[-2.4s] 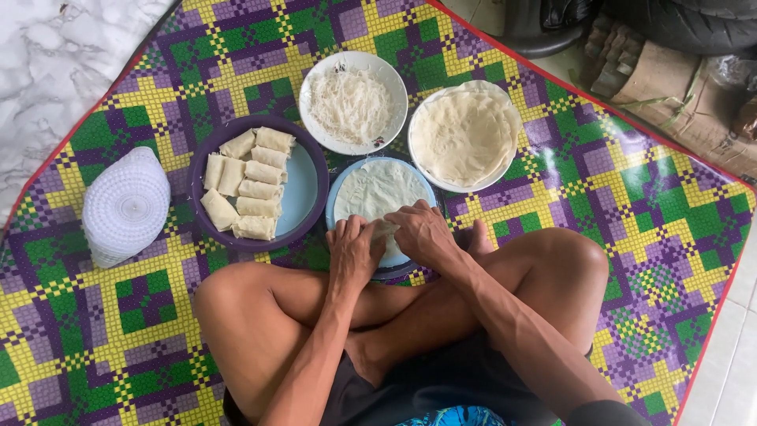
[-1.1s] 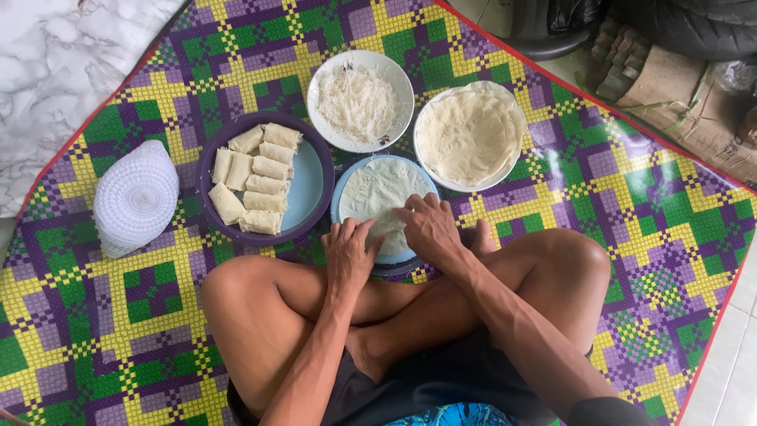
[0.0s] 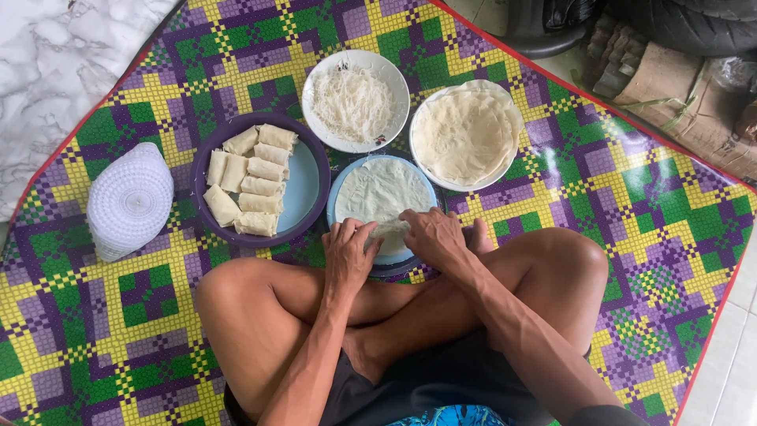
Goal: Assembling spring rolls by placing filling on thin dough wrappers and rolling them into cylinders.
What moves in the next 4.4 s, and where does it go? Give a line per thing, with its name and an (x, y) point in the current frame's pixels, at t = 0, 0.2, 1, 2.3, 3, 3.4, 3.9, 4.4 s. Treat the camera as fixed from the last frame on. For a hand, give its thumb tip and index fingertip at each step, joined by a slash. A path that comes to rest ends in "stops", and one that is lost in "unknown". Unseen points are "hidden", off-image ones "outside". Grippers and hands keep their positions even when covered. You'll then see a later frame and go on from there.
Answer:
left hand: (385, 241)/(376, 227) (383, 241)/(376, 225) (386, 235)/(375, 237) (352, 148)/(352, 144) (352, 145)/(352, 141) (346, 169)/(350, 164) (363, 243)/(365, 235) (366, 247)/(367, 236)
right hand: (411, 231)/(405, 222) (412, 225)/(400, 208) (405, 223)/(390, 211) (373, 150)/(376, 140) (375, 144)/(376, 148) (386, 144)/(385, 144) (400, 235)/(391, 237) (402, 232)/(393, 228)

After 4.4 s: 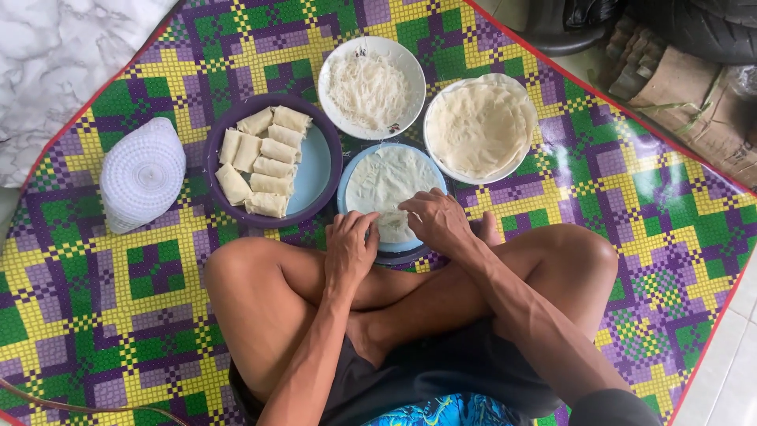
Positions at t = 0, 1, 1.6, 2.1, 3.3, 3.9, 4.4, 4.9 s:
left hand: (376, 226)/(378, 217) (377, 226)/(380, 217) (377, 225)/(379, 217) (385, 222)/(385, 214) (349, 127)/(350, 121) (353, 128)/(353, 122) (353, 124)/(354, 121) (360, 185)/(362, 177)
right hand: (412, 214)/(403, 211) (418, 218)/(401, 205) (415, 222)/(394, 202) (423, 223)/(405, 202) (358, 131)/(363, 117) (364, 131)/(368, 124) (370, 119)/(373, 124) (392, 179)/(394, 178)

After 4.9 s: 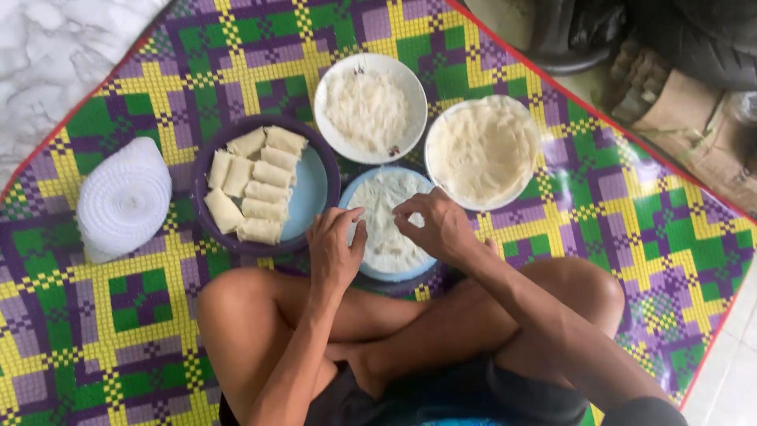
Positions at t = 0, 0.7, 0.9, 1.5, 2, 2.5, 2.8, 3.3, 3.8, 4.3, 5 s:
portion of shredded white filling: (388, 250) (393, 262) (393, 260) (394, 262) (394, 262) (393, 261) (394, 259) (394, 260) (399, 261) (391, 254) (391, 254)
left hand: (364, 224)/(365, 214) (382, 260)/(381, 250) (382, 259)/(381, 249) (382, 260)/(380, 251) (379, 258)/(379, 250) (380, 260)/(379, 250) (383, 260)/(382, 256) (395, 263)/(381, 267) (384, 256)/(385, 248) (397, 255)/(389, 246) (360, 172)/(359, 160)
right hand: (397, 219)/(399, 217) (407, 253)/(404, 250) (405, 255)/(402, 253) (406, 254)/(413, 257) (423, 252)/(408, 252) (408, 252)/(405, 248) (403, 250)/(400, 239) (409, 249)/(401, 241) (420, 246)/(402, 239) (412, 252)/(406, 245) (380, 163)/(377, 156)

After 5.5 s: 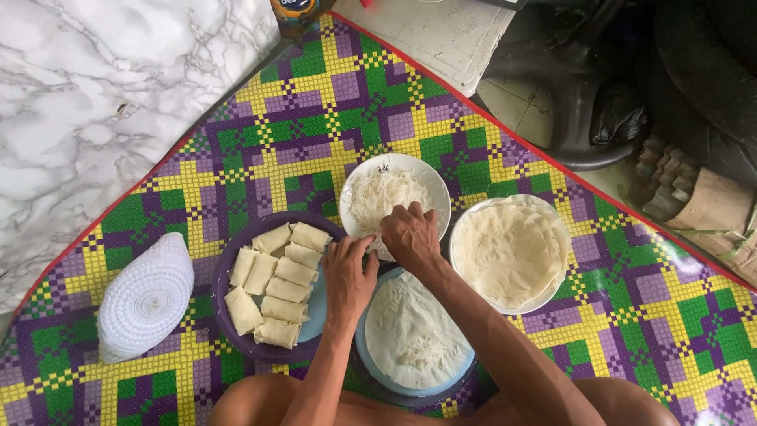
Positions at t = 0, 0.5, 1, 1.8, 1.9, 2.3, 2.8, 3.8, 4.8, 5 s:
left hand: (375, 250)/(376, 240) (377, 247)/(376, 237) (376, 247)/(377, 236) (386, 332)/(389, 319) (389, 340)/(391, 328) (388, 341)/(390, 329) (394, 341)/(391, 331) (407, 343)/(400, 337) (390, 342)/(395, 325) (388, 342)/(394, 323)
right hand: (381, 229)/(389, 228) (391, 234)/(398, 232) (394, 235)/(401, 240) (422, 325)/(418, 322) (421, 334)/(416, 328) (432, 330)/(429, 325) (433, 328)/(428, 328) (420, 335)/(422, 332) (436, 334)/(426, 330) (435, 335)/(428, 332)

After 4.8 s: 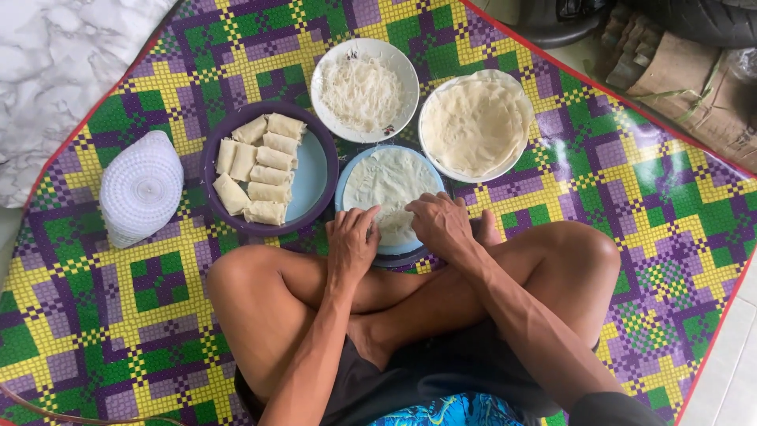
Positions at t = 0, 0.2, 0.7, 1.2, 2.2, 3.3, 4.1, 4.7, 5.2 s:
left hand: (376, 226)/(380, 210) (375, 226)/(380, 208) (375, 216)/(374, 198) (365, 137)/(364, 126) (355, 130)/(353, 114) (364, 131)/(365, 118) (370, 222)/(372, 204) (399, 228)/(392, 224) (387, 228)/(387, 225)
right hand: (418, 215)/(410, 216) (417, 216)/(411, 217) (413, 210)/(412, 207) (393, 133)/(391, 123) (365, 118)/(367, 96) (385, 130)/(386, 133) (402, 213)/(399, 212) (409, 231)/(407, 224) (416, 221)/(416, 224)

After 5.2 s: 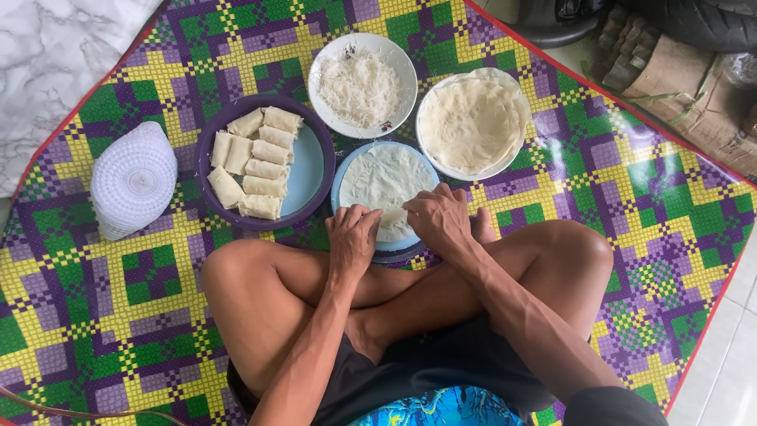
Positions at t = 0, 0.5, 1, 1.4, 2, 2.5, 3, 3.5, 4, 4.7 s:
portion of shredded white filling: (393, 219) (392, 219) (397, 213) (397, 213) (397, 213) (397, 213) (397, 213) (389, 205) (397, 207) (396, 201)
left hand: (382, 218)/(381, 216) (380, 219)/(381, 219) (356, 212)/(352, 203) (371, 213)/(361, 218) (370, 132)/(375, 122) (380, 117)/(379, 112) (372, 126)/(374, 120) (383, 206)/(382, 196) (397, 213)/(389, 200) (394, 209)/(385, 197)
right hand: (411, 211)/(410, 215) (418, 215)/(400, 210) (420, 209)/(414, 208) (418, 203)/(413, 210) (395, 124)/(394, 117) (387, 119)/(387, 121) (394, 128)/(393, 127) (406, 202)/(400, 207) (408, 210)/(403, 199) (416, 196)/(407, 197)

